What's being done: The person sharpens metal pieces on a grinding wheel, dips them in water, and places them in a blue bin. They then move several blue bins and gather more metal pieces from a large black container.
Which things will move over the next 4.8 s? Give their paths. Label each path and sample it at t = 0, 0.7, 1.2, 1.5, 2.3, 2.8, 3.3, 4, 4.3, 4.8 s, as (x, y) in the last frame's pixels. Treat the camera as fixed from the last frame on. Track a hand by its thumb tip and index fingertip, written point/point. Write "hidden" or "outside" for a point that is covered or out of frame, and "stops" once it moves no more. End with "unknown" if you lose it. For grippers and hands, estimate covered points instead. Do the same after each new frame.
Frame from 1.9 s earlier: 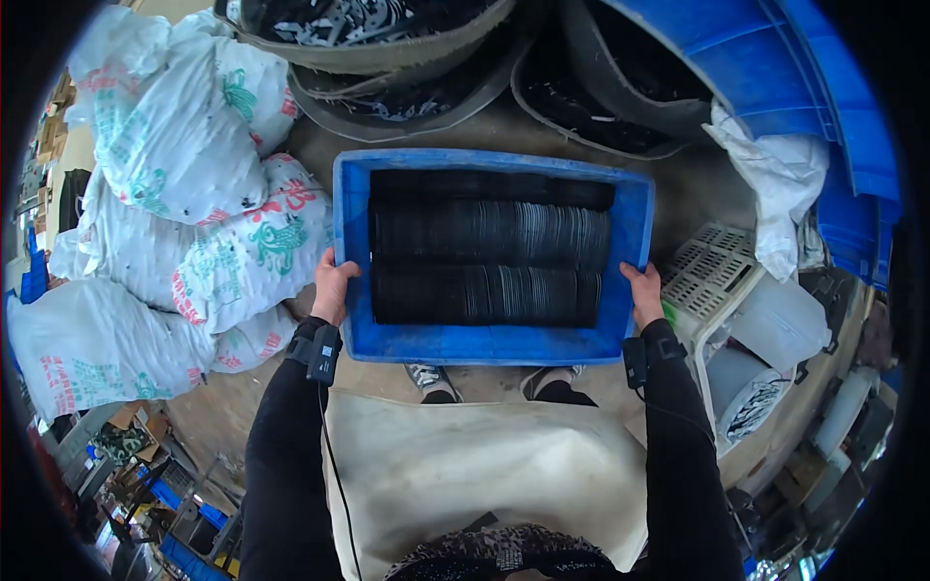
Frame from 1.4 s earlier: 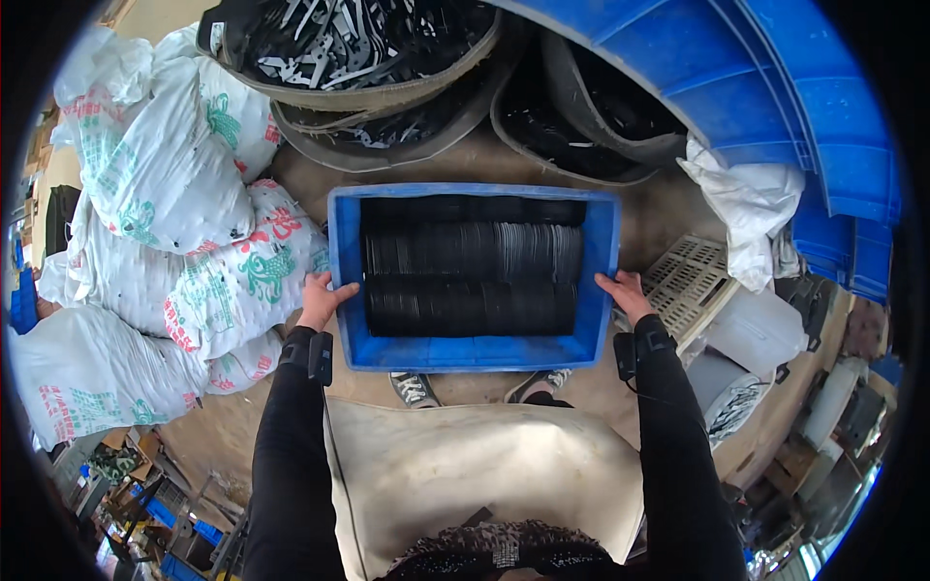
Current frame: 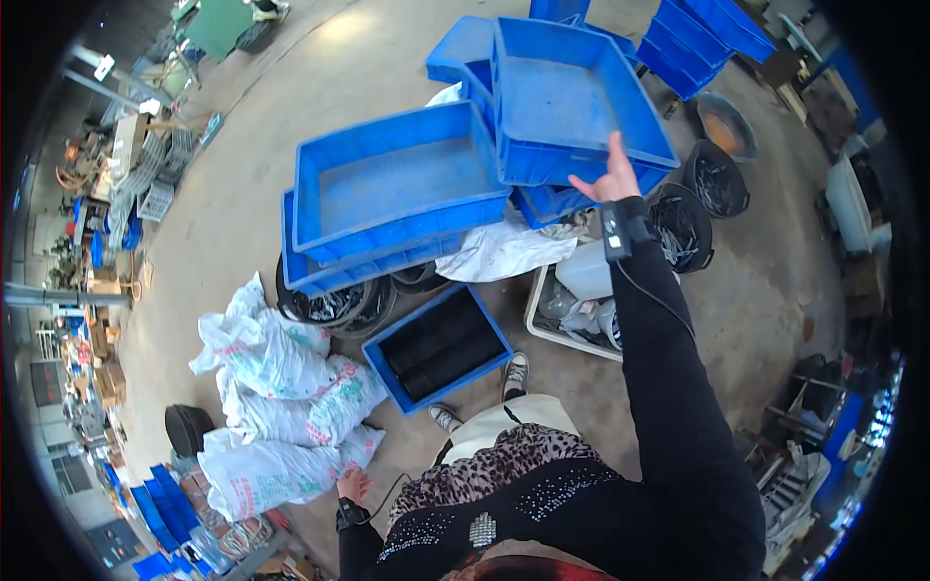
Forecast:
empty blue plastic bin: (570, 102) (581, 107) (583, 131) (575, 192) (533, 329) (592, 273) (727, 421) (762, 473) (761, 516) (810, 513)
left hand: (358, 467)/(360, 469) (351, 424)/(353, 423) (352, 405)/(354, 402) (359, 385)/(361, 383) (437, 358)/(444, 338) (462, 323)/(481, 291) (596, 328)/(614, 306) (672, 397)/(693, 349) (669, 429)/(696, 370) (689, 489)/(709, 433)
right hand: (615, 133)/(598, 136) (599, 162)/(593, 160) (603, 196)/(597, 197) (615, 281)/(608, 285) (622, 467)/(636, 438) (735, 496)/(752, 458) (809, 541)/(804, 512) (772, 551)/(787, 524) (775, 570)/(786, 558) (768, 563)/(784, 545)

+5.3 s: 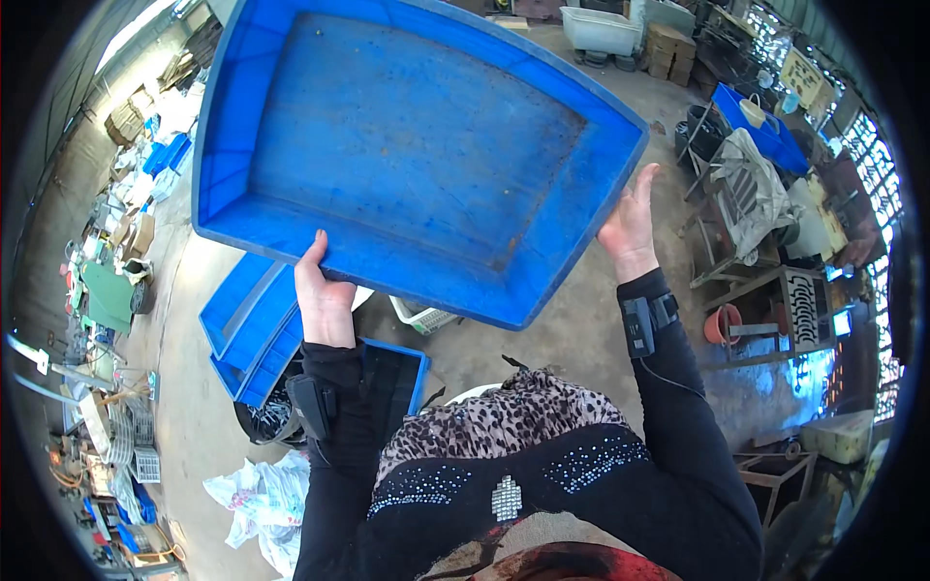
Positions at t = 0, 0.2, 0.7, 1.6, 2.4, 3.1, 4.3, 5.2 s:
empty blue plastic bin: (410, 153) (406, 165) (355, 222) (333, 197) (410, 184) (453, 186) (306, 192) (306, 192)
empty blue plastic bin: hidden hidden hidden (270, 221) (270, 221) (295, 198) (221, 278) (686, 167)
left hand: (319, 228)/(326, 220) (323, 245)/(329, 237) (296, 297)/(298, 291) (268, 267)/(273, 261) (263, 301)/(285, 321) (321, 236)/(312, 238) (220, 387)/(221, 380) (544, 210)/(547, 199)
right hand: (654, 166)/(598, 153) (628, 168)/(583, 160) (498, 216)/(497, 209) (453, 267)/(452, 263) (492, 234)/(495, 235) (528, 258)/(533, 254) (331, 200)/(332, 227) (721, 261)/(695, 254)

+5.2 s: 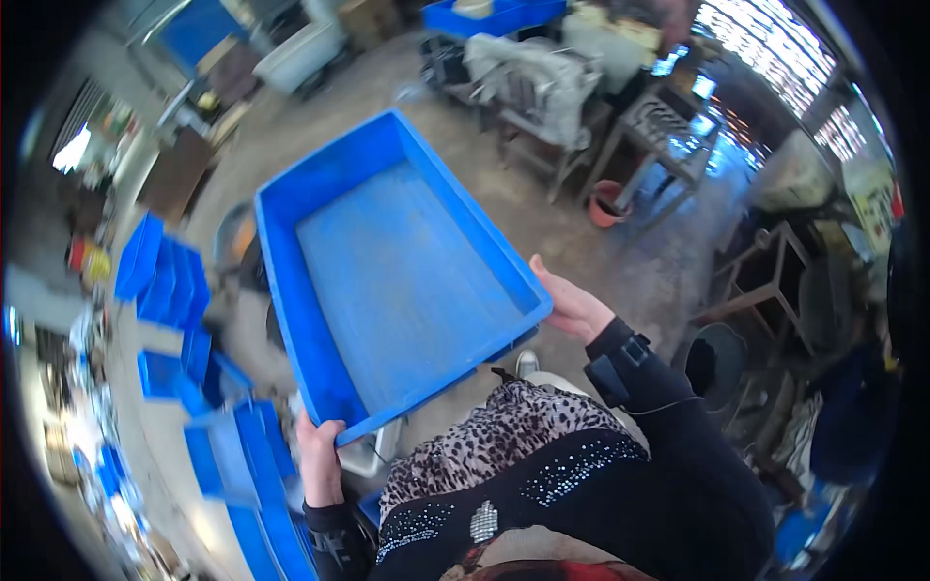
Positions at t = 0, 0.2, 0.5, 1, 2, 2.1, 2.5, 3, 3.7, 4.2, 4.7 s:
empty blue plastic bin: (395, 276) (467, 223) (560, 179) (699, 181) (686, 155) (691, 157) (688, 159) (688, 164) (688, 162) stops
left hand: (339, 425)/(334, 401) (335, 375)/(336, 343) (373, 279)/(387, 236) (576, 188)/(592, 164) (631, 155)/(626, 156) (637, 152)/(629, 162) (639, 145)/(625, 156) (647, 130)/(639, 130) (625, 155)/(624, 154) (456, 243)/(452, 257) (354, 252)/(354, 258)
right hand: (541, 263)/(508, 277) (614, 276)/(569, 279) (631, 314)/(626, 299) (723, 312)/(722, 308) (717, 217)/(715, 220) (723, 217)/(722, 220) (723, 216)/(721, 220) (722, 218)/(720, 221) (732, 196)/(735, 200) (638, 100)/(633, 104) (489, 79)/(500, 70)

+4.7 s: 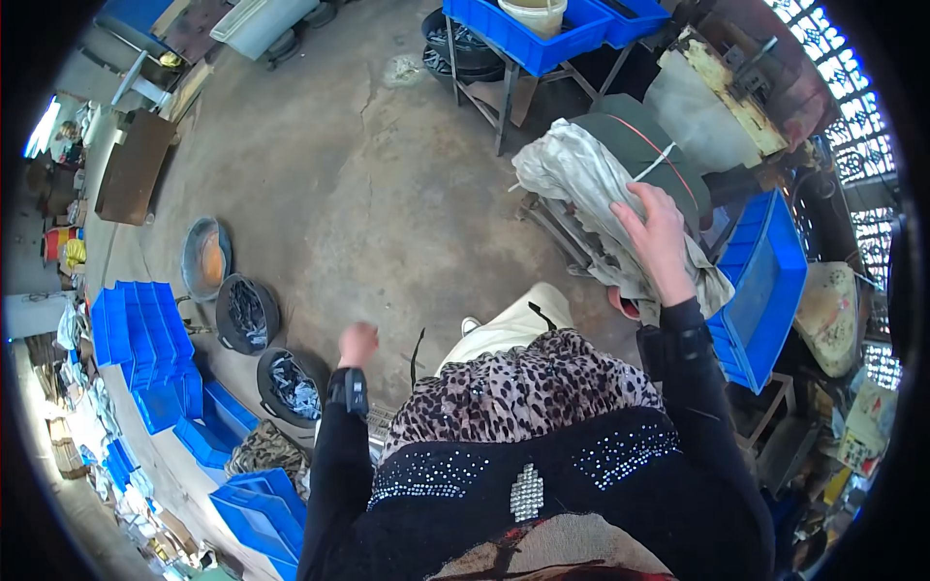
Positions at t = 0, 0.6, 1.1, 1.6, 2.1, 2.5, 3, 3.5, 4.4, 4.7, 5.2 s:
left hand: (378, 330)/(376, 332) (379, 171)/(378, 174) (503, 100)/(500, 104) (523, 133)/(524, 140) (511, 107)/(513, 114) (530, 87)/(533, 93) (541, 53)/(545, 60) (570, 59)/(574, 67) (515, 12)/(531, 2) (523, 7)/outside (536, 7)/(551, 1)
right hand: (619, 208)/(635, 188) (554, 186)/(579, 185) (593, 184)/(617, 207) (609, 185)/(600, 230) (612, 197)/(597, 228) (602, 205)/(600, 211) (586, 207)/(595, 209) (603, 208)/(595, 224) (590, 223)/(590, 225) (586, 244)/(585, 256) (588, 269)/(588, 268)

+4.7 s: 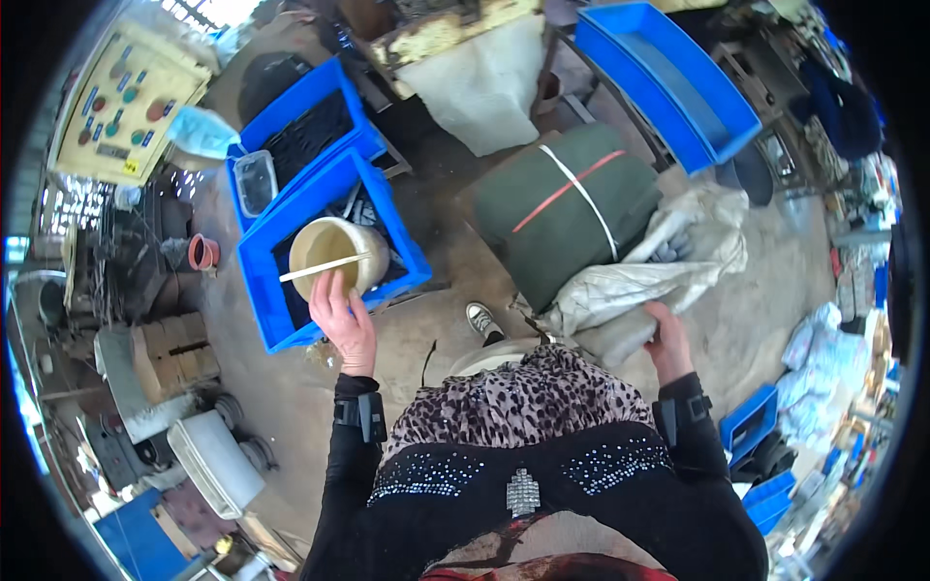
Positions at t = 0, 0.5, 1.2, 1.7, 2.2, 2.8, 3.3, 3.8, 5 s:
small cream bucket with handle: (337, 259) (335, 261) (336, 264) (336, 264) (335, 265) (334, 262) (326, 267) (308, 259) (805, 143)
left hand: (352, 293)/(338, 272) (359, 279)/(354, 260) (371, 282)/(373, 262) (375, 286)/(379, 265) (375, 288)/(376, 267) (373, 296)/(373, 276) (312, 291)/(314, 284) (280, 250)/(300, 235) (306, 292)/(310, 284)
right hand: (649, 305)/(648, 299) (659, 301)/(653, 294) (652, 299)/(654, 294) (655, 302)/(654, 295) (660, 300)/(658, 292) (659, 305)/(657, 296) (679, 298)/(684, 302) (354, 217)/(343, 188) outside

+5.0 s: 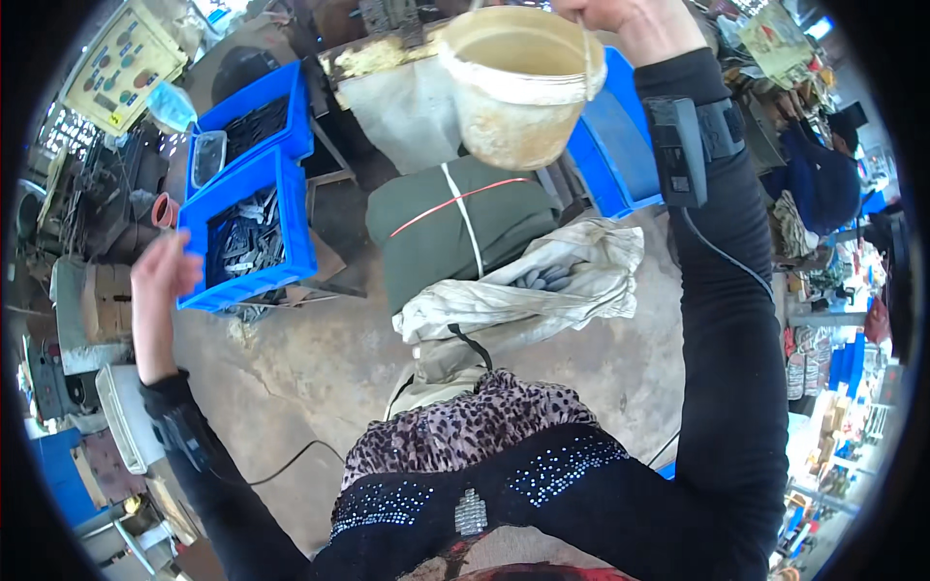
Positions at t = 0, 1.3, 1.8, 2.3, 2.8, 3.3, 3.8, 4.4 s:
small cream bucket with handle: (519, 84) (603, 111) (621, 120) stops
left hand: (174, 241)/(185, 239) (439, 494)/(435, 492) (454, 502)/(456, 499) (498, 528)/(502, 522) (530, 498)/(533, 493) (419, 531)/(422, 526) (373, 542)/(377, 538) (271, 489)/(274, 486)
right hand: outside (619, 86)/(608, 75) (609, 42)/(603, 44) (291, 359)/(285, 364) (349, 535)/(353, 532) (333, 552)/(336, 549) (296, 479)/(308, 483) (225, 382)/(229, 385)

